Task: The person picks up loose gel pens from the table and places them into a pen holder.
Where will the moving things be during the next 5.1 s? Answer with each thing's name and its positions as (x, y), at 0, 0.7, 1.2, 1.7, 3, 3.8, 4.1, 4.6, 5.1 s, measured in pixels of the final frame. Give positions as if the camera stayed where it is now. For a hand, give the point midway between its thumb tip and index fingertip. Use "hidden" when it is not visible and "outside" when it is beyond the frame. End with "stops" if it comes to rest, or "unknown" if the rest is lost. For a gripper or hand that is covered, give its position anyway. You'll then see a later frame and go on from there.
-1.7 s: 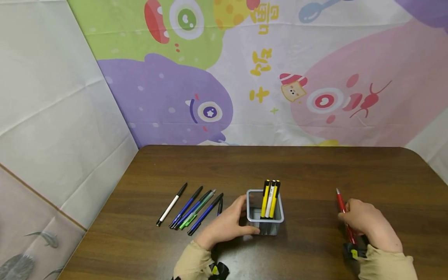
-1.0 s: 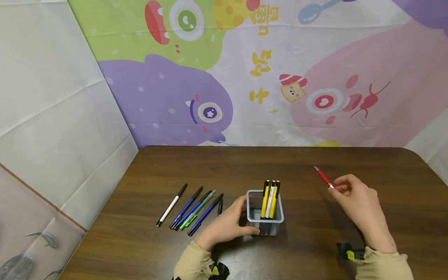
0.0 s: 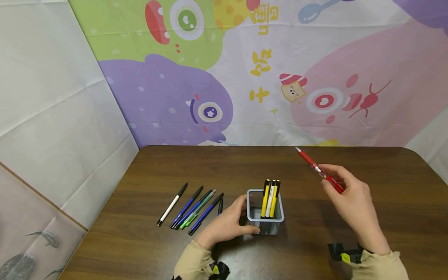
red gel pen: (320, 171) (306, 174) (302, 179) (292, 190) (268, 199) (268, 196) (268, 196) (268, 196) (258, 201)
right hand: (314, 172) (305, 175) (305, 175) (292, 178) (258, 195) (259, 191) (261, 190) (259, 187) (253, 186)

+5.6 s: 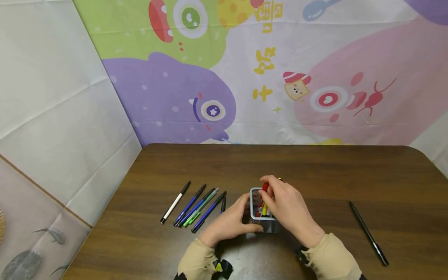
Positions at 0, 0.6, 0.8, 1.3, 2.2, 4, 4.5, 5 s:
black gel pen: (368, 233) (368, 233) (368, 233) (368, 233) (368, 234) (369, 226) (375, 224) (371, 223)
right hand: (257, 185) (307, 182) (329, 185) (358, 204) (366, 242) (375, 237) (375, 217) (369, 205)

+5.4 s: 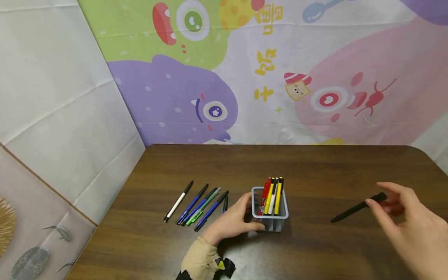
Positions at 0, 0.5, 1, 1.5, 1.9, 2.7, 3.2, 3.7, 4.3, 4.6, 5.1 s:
black gel pen: (359, 207) (336, 189) (280, 192) (263, 196) stops
right hand: (366, 189) (344, 173) (284, 172) (263, 179) (257, 180) (275, 179) (280, 200) (271, 203) stops

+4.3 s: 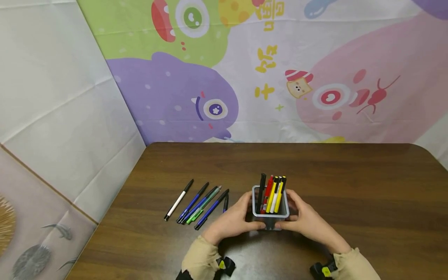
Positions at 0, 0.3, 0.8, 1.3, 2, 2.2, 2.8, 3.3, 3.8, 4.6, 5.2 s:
blue gel pen with black grip: (225, 205) (225, 205) (225, 205) (223, 218) (224, 215) (224, 212) (216, 195) (224, 181) (232, 178) (251, 194) (259, 198)
left hand: (258, 203) (257, 204) (240, 207) (223, 223) (219, 221) (218, 214) (217, 193) (220, 181) (228, 177) (249, 186) (254, 193)

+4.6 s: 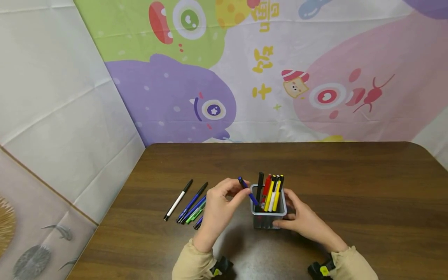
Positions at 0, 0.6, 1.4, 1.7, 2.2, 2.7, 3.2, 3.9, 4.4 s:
blue gel pen with black grip: (249, 193) (257, 197) (262, 197) stops
blue gel pen with black grip: (199, 223) (199, 223) (199, 223) (199, 223) (199, 223) (217, 202) (216, 205) (218, 195) (216, 182)
left hand: (247, 185) (252, 192) (252, 191) (248, 188) (230, 195) (208, 203) (207, 207) (208, 194) (213, 177)

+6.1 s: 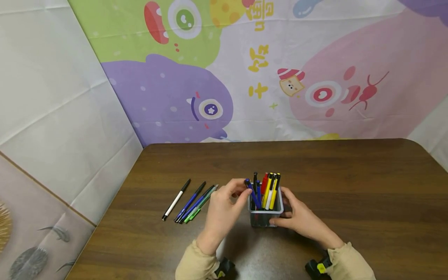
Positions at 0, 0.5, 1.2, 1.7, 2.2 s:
left hand: (246, 184) (253, 194) (245, 185) (238, 183) (215, 188)

